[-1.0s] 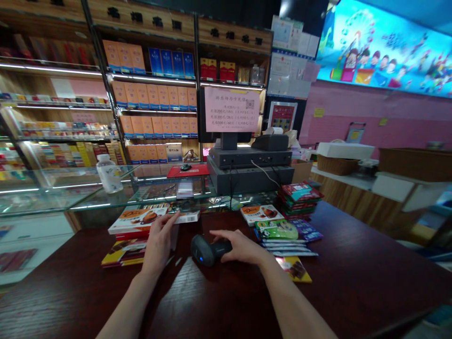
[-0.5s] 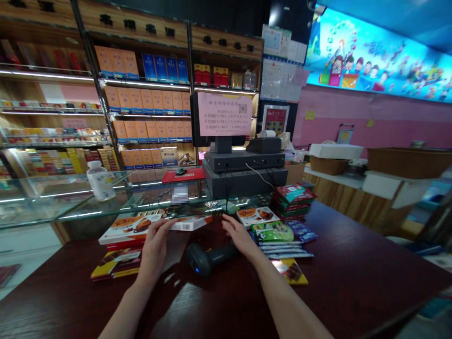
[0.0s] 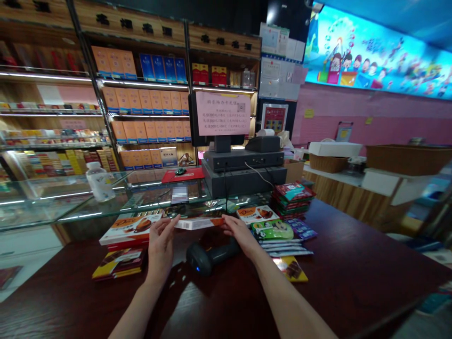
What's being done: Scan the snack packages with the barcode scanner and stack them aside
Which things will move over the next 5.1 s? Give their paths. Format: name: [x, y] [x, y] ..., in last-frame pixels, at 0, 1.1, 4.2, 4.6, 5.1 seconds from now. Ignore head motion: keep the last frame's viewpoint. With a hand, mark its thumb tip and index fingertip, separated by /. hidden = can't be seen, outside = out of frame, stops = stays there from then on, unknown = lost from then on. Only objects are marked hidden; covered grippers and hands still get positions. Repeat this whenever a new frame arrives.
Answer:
white and orange Dove chocolate box: [199, 223] [194, 215] [125, 226] [131, 224] [131, 224]
left hand: [172, 230]/[178, 218] [168, 229]/[168, 218] unknown
right hand: [225, 217]/[221, 216] [221, 216]/[216, 213] [148, 230]/[150, 217] [167, 226]/[167, 215] [206, 220]/[203, 212]

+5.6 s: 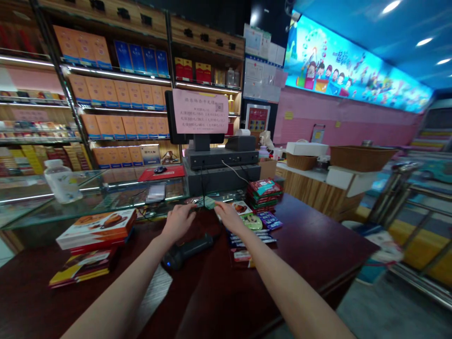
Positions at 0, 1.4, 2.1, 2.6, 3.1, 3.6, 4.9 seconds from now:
white and orange Dove chocolate box: [239, 208] [215, 212] [214, 213] [217, 207] [206, 206] [175, 211] [170, 218]
left hand: [194, 213]/[197, 207] [202, 217]/[202, 214] [200, 217]/[201, 213] [200, 212]/[201, 204] [182, 209]/[184, 201] [149, 213]/[151, 202] [154, 226]/[153, 211]
right hand: [216, 207]/[213, 203] [215, 213]/[214, 213] [230, 210]/[230, 210] [234, 202]/[233, 200] [226, 202]/[224, 198] [196, 212]/[193, 207] [184, 220]/[183, 204]

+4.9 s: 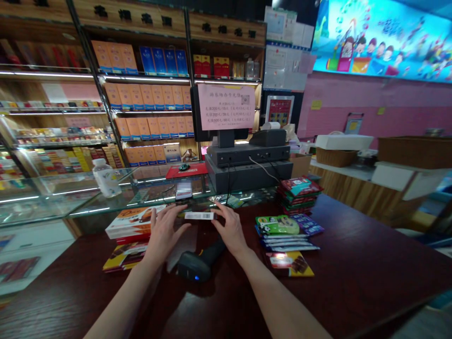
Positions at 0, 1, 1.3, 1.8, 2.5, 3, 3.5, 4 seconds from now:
white and orange Dove chocolate box: [199, 215] [199, 215] [196, 215] [189, 219] [191, 220] [197, 219] stops
left hand: [187, 223]/[186, 208] [181, 231]/[183, 215] [183, 231]/[181, 215] [192, 231]/[174, 212] [187, 229]/[172, 210] [184, 234]/[172, 207] [179, 230]/[174, 209] [183, 235]/[176, 212]
right hand: [215, 219]/[214, 202] [219, 220]/[214, 206] [217, 221]/[212, 206] [209, 229]/[201, 212] [217, 220]/[214, 206] [224, 213]/[222, 209] [226, 211]/[224, 206] [222, 214]/[220, 207]

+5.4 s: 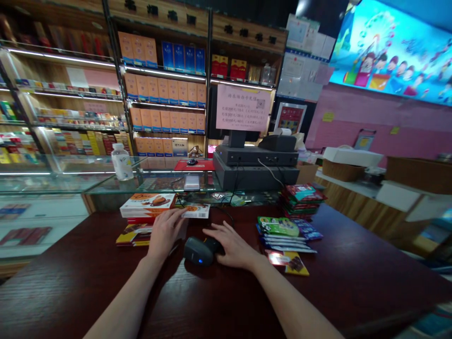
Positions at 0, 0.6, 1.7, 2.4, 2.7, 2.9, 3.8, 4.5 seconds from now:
black handheld barcode scanner: [205, 250] [215, 225] [221, 225] [209, 243] stops
white and orange Dove chocolate box: [193, 211] [191, 210] [190, 209] [191, 207] [195, 205] [203, 208] [210, 205] [161, 202]
left hand: [184, 219]/[186, 210] [184, 216]/[186, 209] [180, 214]/[183, 207] [179, 213]/[181, 205] [178, 211]/[178, 203] [183, 211]/[183, 203] [183, 208]/[183, 202] [143, 208]/[145, 206]
right hand: [220, 257]/[203, 233] [222, 235]/[218, 214] [227, 237]/[226, 207] [218, 256]/[210, 225] [230, 226]/[224, 211] [237, 210]/[235, 204] [237, 211]/[235, 203] [194, 202]/[194, 197]

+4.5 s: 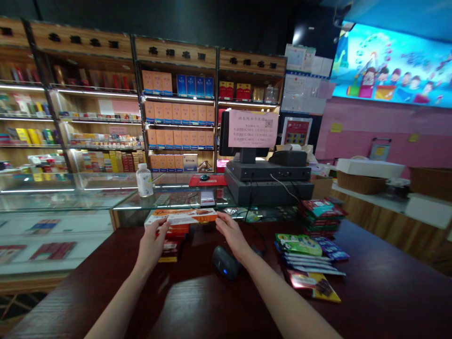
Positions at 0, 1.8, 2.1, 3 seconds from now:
white and orange Dove chocolate box: [182, 218] [171, 212] stops
left hand: [168, 223]/[168, 221] [145, 221]/[142, 213] [172, 213]/[172, 204] [256, 211]/[256, 207]
right hand: [216, 218]/[214, 213] [186, 226]/[189, 211] [207, 219]/[205, 209] [279, 220]/[272, 213]

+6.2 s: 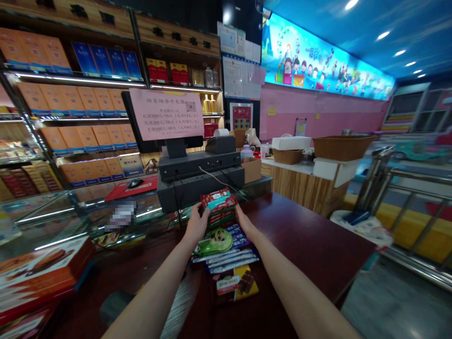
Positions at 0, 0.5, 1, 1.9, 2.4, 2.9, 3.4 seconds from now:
red and teal snack packet: [218, 201] [219, 201] [217, 201] [163, 224] [116, 244] [105, 256] [106, 257]
left hand: [208, 208]/[202, 204] [207, 208]/[201, 197] [212, 209]/[209, 202] [155, 239]/[158, 221] [112, 259]/[116, 235] [103, 279]/[99, 246] [101, 285]/[102, 253]
right hand: [235, 202]/[223, 209] [240, 197]/[236, 193] [231, 203]/[226, 194] [185, 226]/[182, 216] [147, 250]/[148, 231] [141, 257]/[141, 237] [142, 262]/[142, 236]

